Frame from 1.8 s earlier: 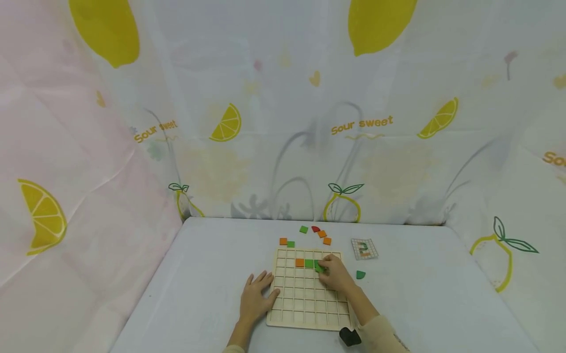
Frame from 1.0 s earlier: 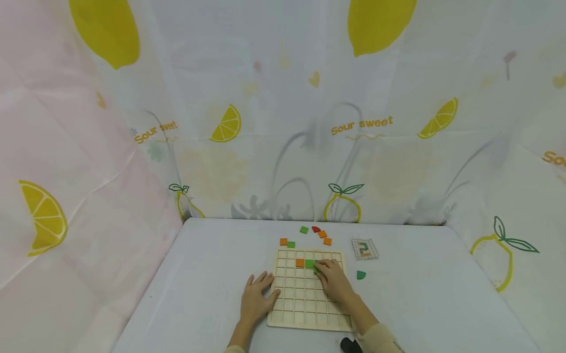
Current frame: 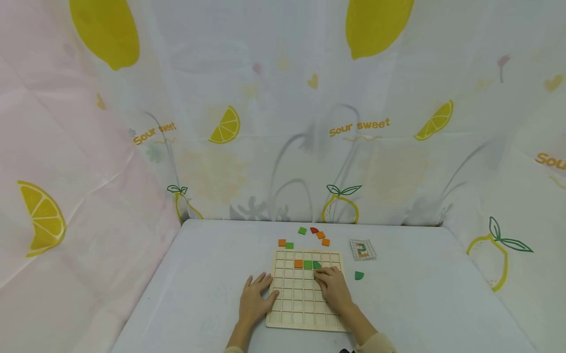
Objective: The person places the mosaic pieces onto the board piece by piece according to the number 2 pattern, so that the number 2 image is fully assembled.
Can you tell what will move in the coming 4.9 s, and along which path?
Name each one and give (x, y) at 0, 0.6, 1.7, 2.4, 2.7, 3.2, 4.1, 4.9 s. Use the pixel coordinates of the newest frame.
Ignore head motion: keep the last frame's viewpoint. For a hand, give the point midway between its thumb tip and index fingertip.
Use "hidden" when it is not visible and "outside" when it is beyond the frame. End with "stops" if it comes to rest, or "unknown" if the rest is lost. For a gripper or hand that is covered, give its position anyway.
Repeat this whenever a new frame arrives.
right hand: (310, 278) (310, 277) (309, 272) (307, 275) (312, 276) (360, 277) (351, 276) (354, 276)

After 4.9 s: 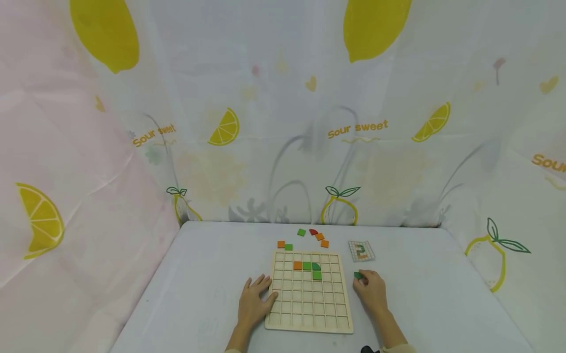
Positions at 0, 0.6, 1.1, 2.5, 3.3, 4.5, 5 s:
dark green quarter-circle tile: (358, 276) (343, 276) (316, 280) (318, 287) (317, 284) hidden (316, 283)
right hand: (353, 278) (339, 279) (311, 282) (313, 290) (309, 286) stops

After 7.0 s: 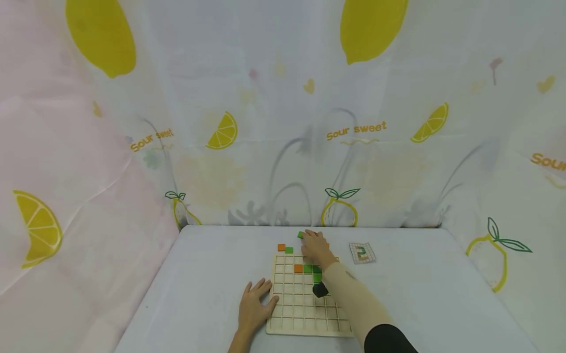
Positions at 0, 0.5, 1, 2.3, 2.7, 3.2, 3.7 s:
light green square tile: (301, 235) (302, 234) (304, 233) (304, 261) (308, 283) (308, 290) (310, 292)
right hand: (297, 241) (292, 240) (292, 244) (299, 262) (303, 285) (303, 293) (305, 294)

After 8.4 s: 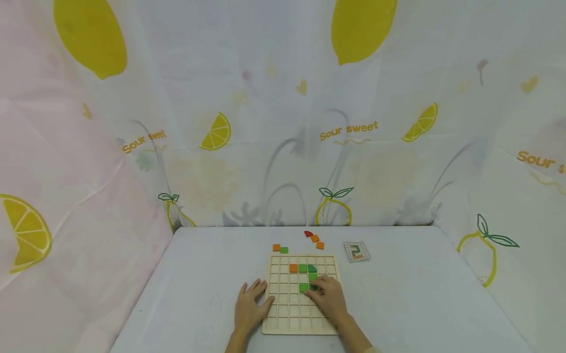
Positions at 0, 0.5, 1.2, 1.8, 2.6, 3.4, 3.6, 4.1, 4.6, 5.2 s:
red quarter-circle tile: (309, 233) (309, 233) (309, 233) (309, 233) (305, 235) (298, 242) (299, 243) (304, 245) stops
right hand: (303, 291) (307, 289) (318, 251) (310, 243) (295, 242) (293, 248) (293, 248) (297, 246) (299, 244) (302, 248)

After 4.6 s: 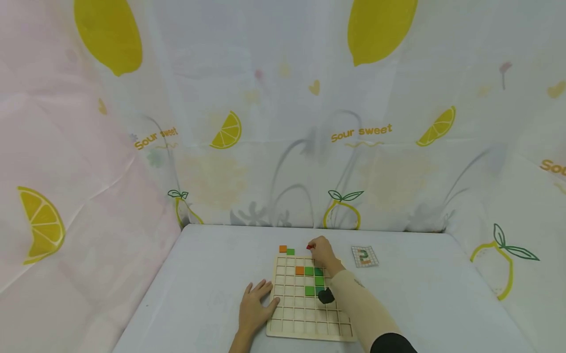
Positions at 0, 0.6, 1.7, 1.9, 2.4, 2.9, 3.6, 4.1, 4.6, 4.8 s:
red quarter-circle tile: (310, 246) (312, 247) (296, 279) (296, 285) (296, 292) stops
right hand: (306, 246) (308, 251) (292, 283) (292, 288) (291, 296) (291, 294) (293, 294) stops

